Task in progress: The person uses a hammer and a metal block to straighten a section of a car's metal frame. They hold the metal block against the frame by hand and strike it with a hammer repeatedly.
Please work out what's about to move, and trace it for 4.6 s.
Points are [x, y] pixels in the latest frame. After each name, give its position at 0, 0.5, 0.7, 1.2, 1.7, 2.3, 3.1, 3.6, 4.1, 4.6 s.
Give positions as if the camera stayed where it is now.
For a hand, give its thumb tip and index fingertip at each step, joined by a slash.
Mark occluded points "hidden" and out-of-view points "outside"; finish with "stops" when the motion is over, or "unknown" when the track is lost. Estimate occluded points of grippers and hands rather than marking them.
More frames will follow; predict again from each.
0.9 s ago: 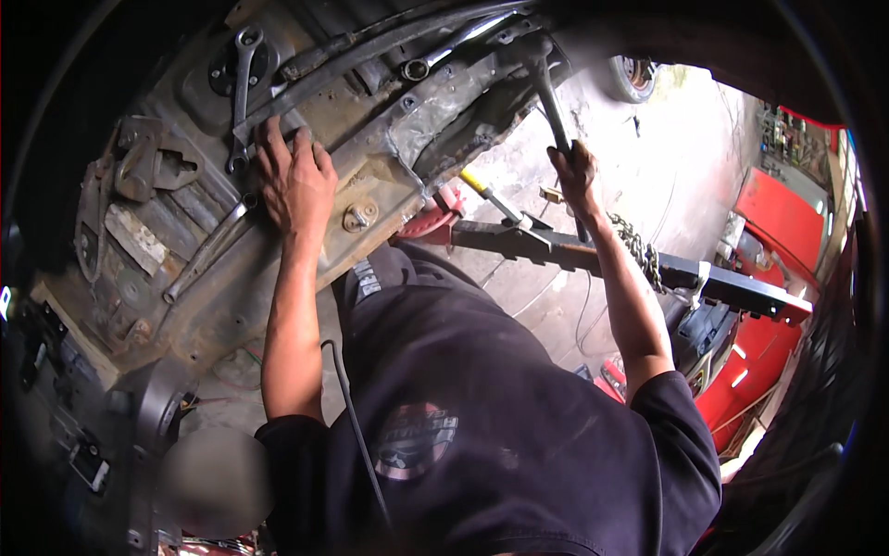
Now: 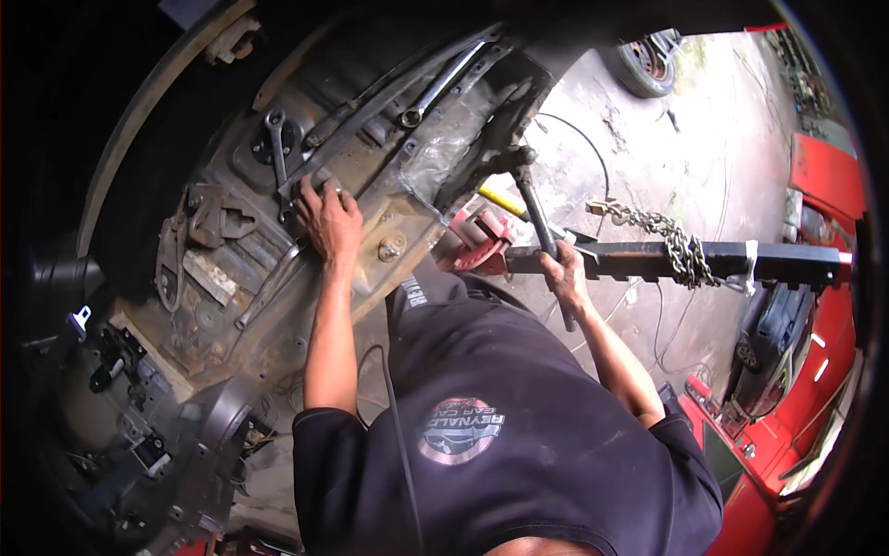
ball-peen hammer: [540, 225] [541, 263] [535, 278] [534, 296] [533, 288] [553, 271] [570, 220] [575, 207] [573, 218] [609, 212]
long curved steel pry bar: [382, 93] [382, 93] [382, 93] [424, 78] [446, 36] [445, 28] [443, 19] [454, 16] [442, 27] [552, 205]
left hand: [343, 192]/[332, 180] [371, 123]/[372, 104] [367, 121]/[372, 99] [382, 113]/[375, 108] [412, 144]/[395, 142] outside/[480, 16] [470, 3]/[464, 29] [481, 4]/[469, 21] [480, 26]/[481, 41] [582, 218]/[547, 159]
right hand: [541, 253]/[549, 259] [544, 296]/[550, 305] [539, 312]/[544, 322] [535, 327]/[538, 335] [533, 319]/[536, 326] [548, 309]/[555, 320] [562, 252]/[566, 266] [565, 236]/[564, 242] [563, 245]/[563, 257] [597, 243]/[595, 252]

